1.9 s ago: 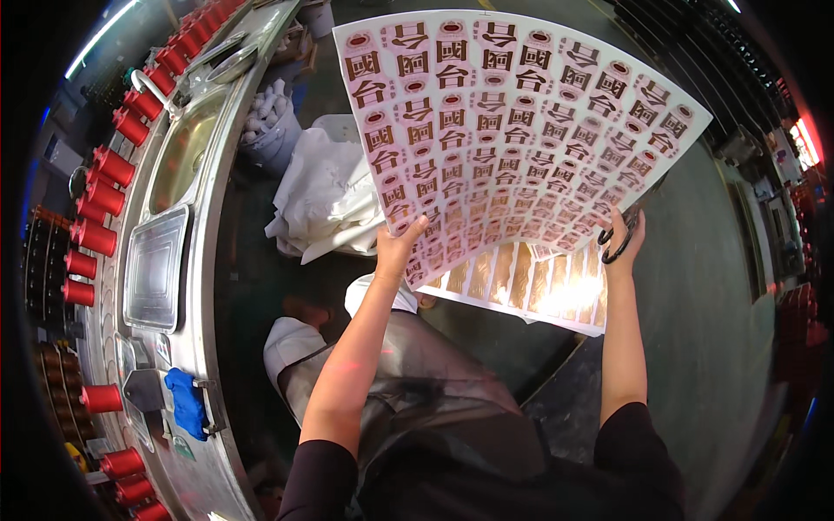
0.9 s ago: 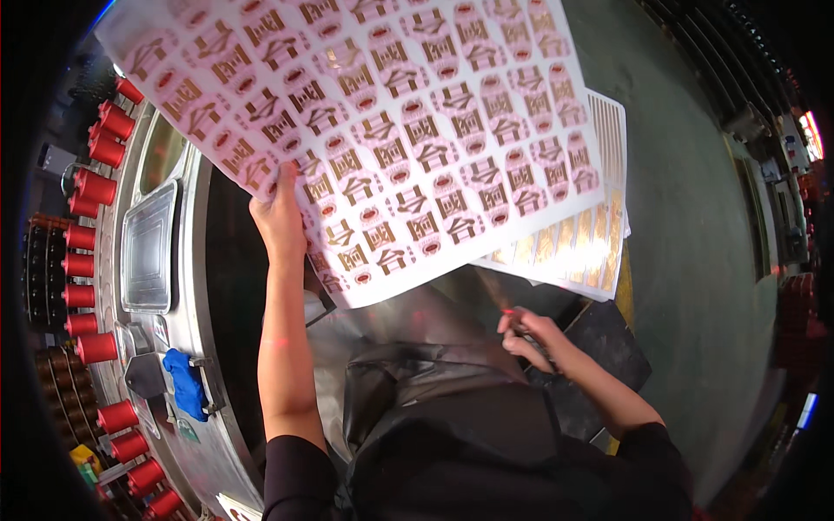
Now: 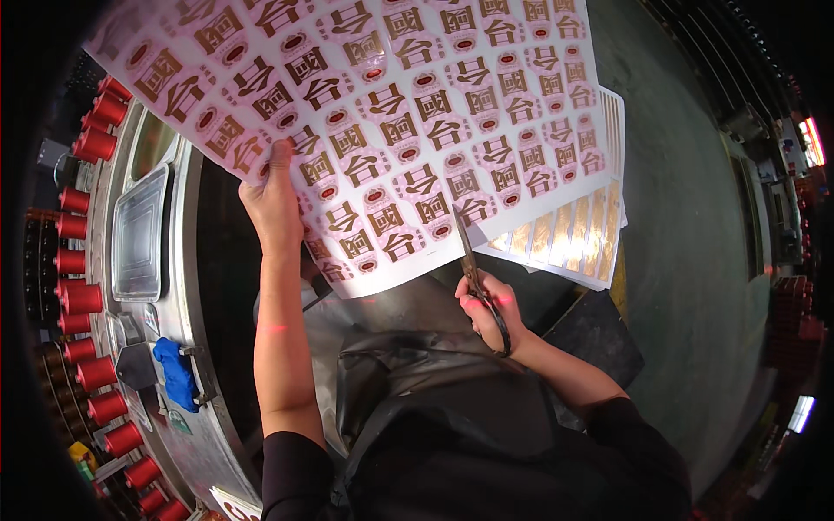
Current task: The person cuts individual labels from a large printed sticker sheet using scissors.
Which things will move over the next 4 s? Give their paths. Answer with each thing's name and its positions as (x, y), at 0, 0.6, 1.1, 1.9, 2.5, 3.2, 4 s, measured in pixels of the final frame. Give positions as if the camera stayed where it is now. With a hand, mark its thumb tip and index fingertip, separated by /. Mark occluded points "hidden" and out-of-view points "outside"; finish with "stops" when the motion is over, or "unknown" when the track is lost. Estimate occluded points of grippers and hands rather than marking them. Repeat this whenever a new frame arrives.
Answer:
black-handled scissors: (474, 280) (474, 272) (483, 267) (484, 253) (484, 243) (478, 227) (474, 205)
left hand: (280, 144)/(283, 140) (286, 151)/(289, 146) (302, 154)/(303, 151) (317, 163)/(320, 162) (321, 169)/(325, 169) (330, 165)/(330, 166) (341, 171)/(343, 174)
right hand: (464, 299)/(465, 297) (463, 294)/(461, 289) (481, 297)/(471, 284) (478, 273)/(460, 252) (476, 258)/(462, 237) (471, 241)/(454, 216) (458, 207)/(447, 198)

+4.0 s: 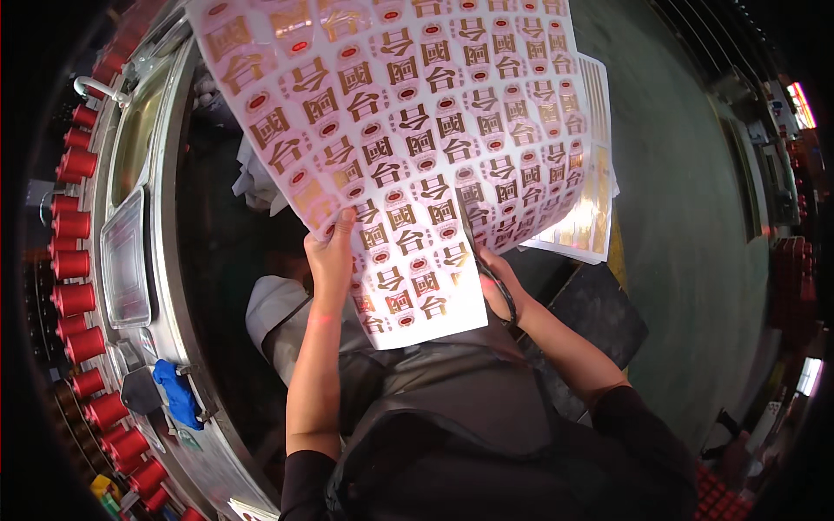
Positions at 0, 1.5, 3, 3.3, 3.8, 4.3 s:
pink and gold printed sticker sheet: (410, 150) (412, 141) (409, 134) (405, 135) (404, 139) (385, 131)
black-handled scissors: (480, 260) (480, 241) (471, 192) (468, 193) (463, 182) (470, 185)
left hand: (349, 211)/(348, 207) (353, 200)/(355, 198) (355, 203)/(361, 204) stops
right hand: (467, 269)/(452, 242) (461, 250)/(448, 233) (450, 200)/(435, 185) (448, 201)/(436, 188) (442, 185)/(432, 176) (449, 190)/(440, 177)

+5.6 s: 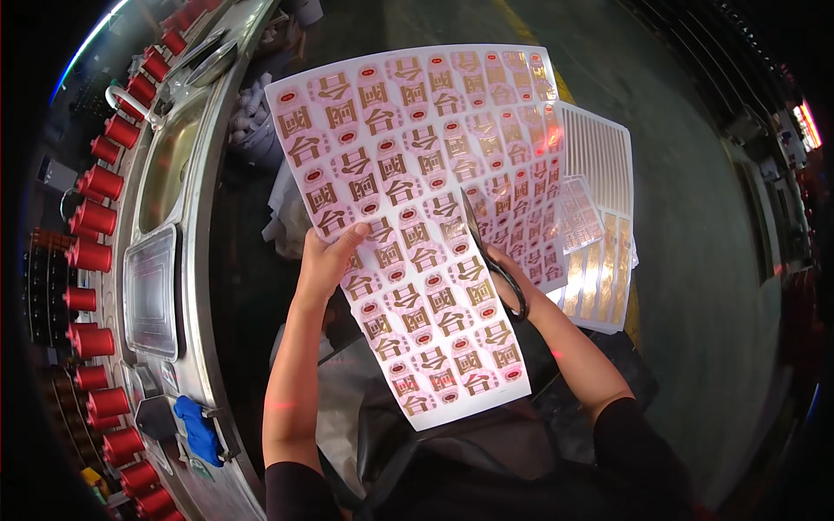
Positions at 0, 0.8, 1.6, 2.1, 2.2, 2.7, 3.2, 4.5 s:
pink and gold printed sticker sheet: (417, 221) (418, 214) (416, 217) (421, 250) (420, 252) (413, 259) (414, 258) (418, 265)
black-handled scissors: (486, 258) (485, 251) (477, 222) (462, 214) (459, 214) (456, 221) (453, 213) (445, 188)
left hand: (364, 223)/(364, 214) (365, 226)/(365, 215) (370, 227)/(372, 217) (376, 237)/(377, 222) (377, 240)/(377, 225) (378, 237)/(380, 227) (381, 240)/(382, 230) (385, 241)/(388, 235)
right hand: (475, 261)/(458, 248) (469, 259)/(457, 242) (461, 228)/(447, 210) (445, 223)/(431, 222) (440, 227)/(431, 223) (439, 231)/(433, 228) (439, 220)/(428, 221) (433, 200)/(422, 206)

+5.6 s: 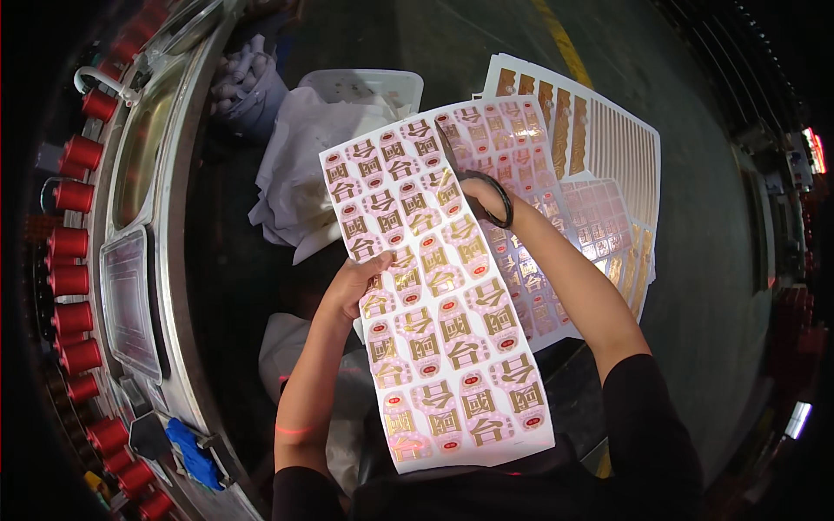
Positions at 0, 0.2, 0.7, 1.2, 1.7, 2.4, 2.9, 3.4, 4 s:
black-handled scissors: (463, 176) (465, 180) (464, 173) (460, 165) (460, 158) (457, 148) (458, 141) (488, 208) (505, 223)
left hand: (391, 256)/(395, 244) (392, 256)/(395, 244) (394, 258)/(398, 247) (395, 259)/(400, 249) (396, 260)/(402, 250) (397, 261)/(400, 248) (398, 259)/(402, 248) (383, 248)/(385, 244) (383, 284)/(385, 274)
right hand: (447, 184)/(431, 191) (448, 187)/(433, 187) (445, 180)/(431, 180) (442, 171)/(428, 171) (441, 165)/(427, 163) (443, 155)/(431, 159) (440, 157)/(431, 160) (465, 233)/(452, 218) (481, 241)/(480, 217)

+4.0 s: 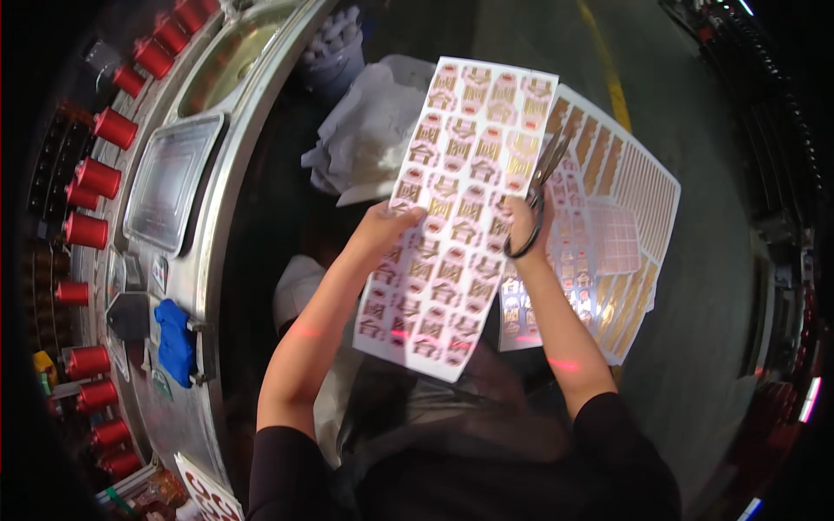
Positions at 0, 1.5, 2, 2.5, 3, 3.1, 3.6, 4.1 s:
pink and gold printed sticker sheet: (460, 215) (399, 250) (396, 251) (372, 254) (355, 236) (351, 231) (343, 233) (339, 228)
black-handled scissors: (537, 189) (557, 229) (537, 219) (504, 193) (442, 152) (427, 143) (414, 144) (401, 140)
left hand: (422, 212)/(424, 210) (337, 269)/(343, 260) (338, 275)/(344, 269) (327, 279)/(331, 273) (322, 256)/(328, 252) (320, 245)/(328, 240) (313, 254)/(328, 253) (310, 241)/(321, 241)
right hand: (514, 198)/(517, 180) (570, 242)/(560, 239) (547, 242)/(541, 243) (507, 205)/(498, 203) (445, 168)/(441, 165) (426, 157)/(425, 156) (412, 157)/(398, 156) (391, 147)/(393, 149)

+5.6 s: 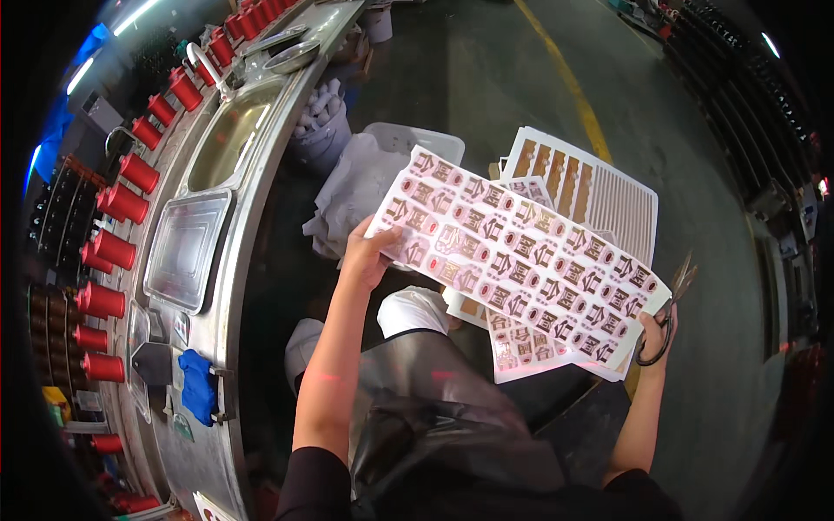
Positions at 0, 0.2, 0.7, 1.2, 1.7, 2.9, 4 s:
pink and gold printed sticker sheet: (515, 258) (526, 268) (548, 270) (545, 278) (553, 289) (457, 294) (438, 337)
black-handled scissors: (669, 310) (672, 312) (659, 316) (652, 327) (647, 328) (596, 281) (572, 287)
left hand: (394, 226)/(396, 212) (415, 245)/(417, 224) (456, 272)/(457, 261) (460, 288)/(462, 270) (448, 293)/(455, 273) (382, 299)/(386, 291) (372, 330)/(377, 326)
right hand: (647, 313)/(652, 293) (656, 315)/(663, 296) (646, 317)/(654, 307) (641, 326)/(650, 315) (639, 319)/(649, 308) (593, 295)/(588, 283) (575, 294)/(567, 292)

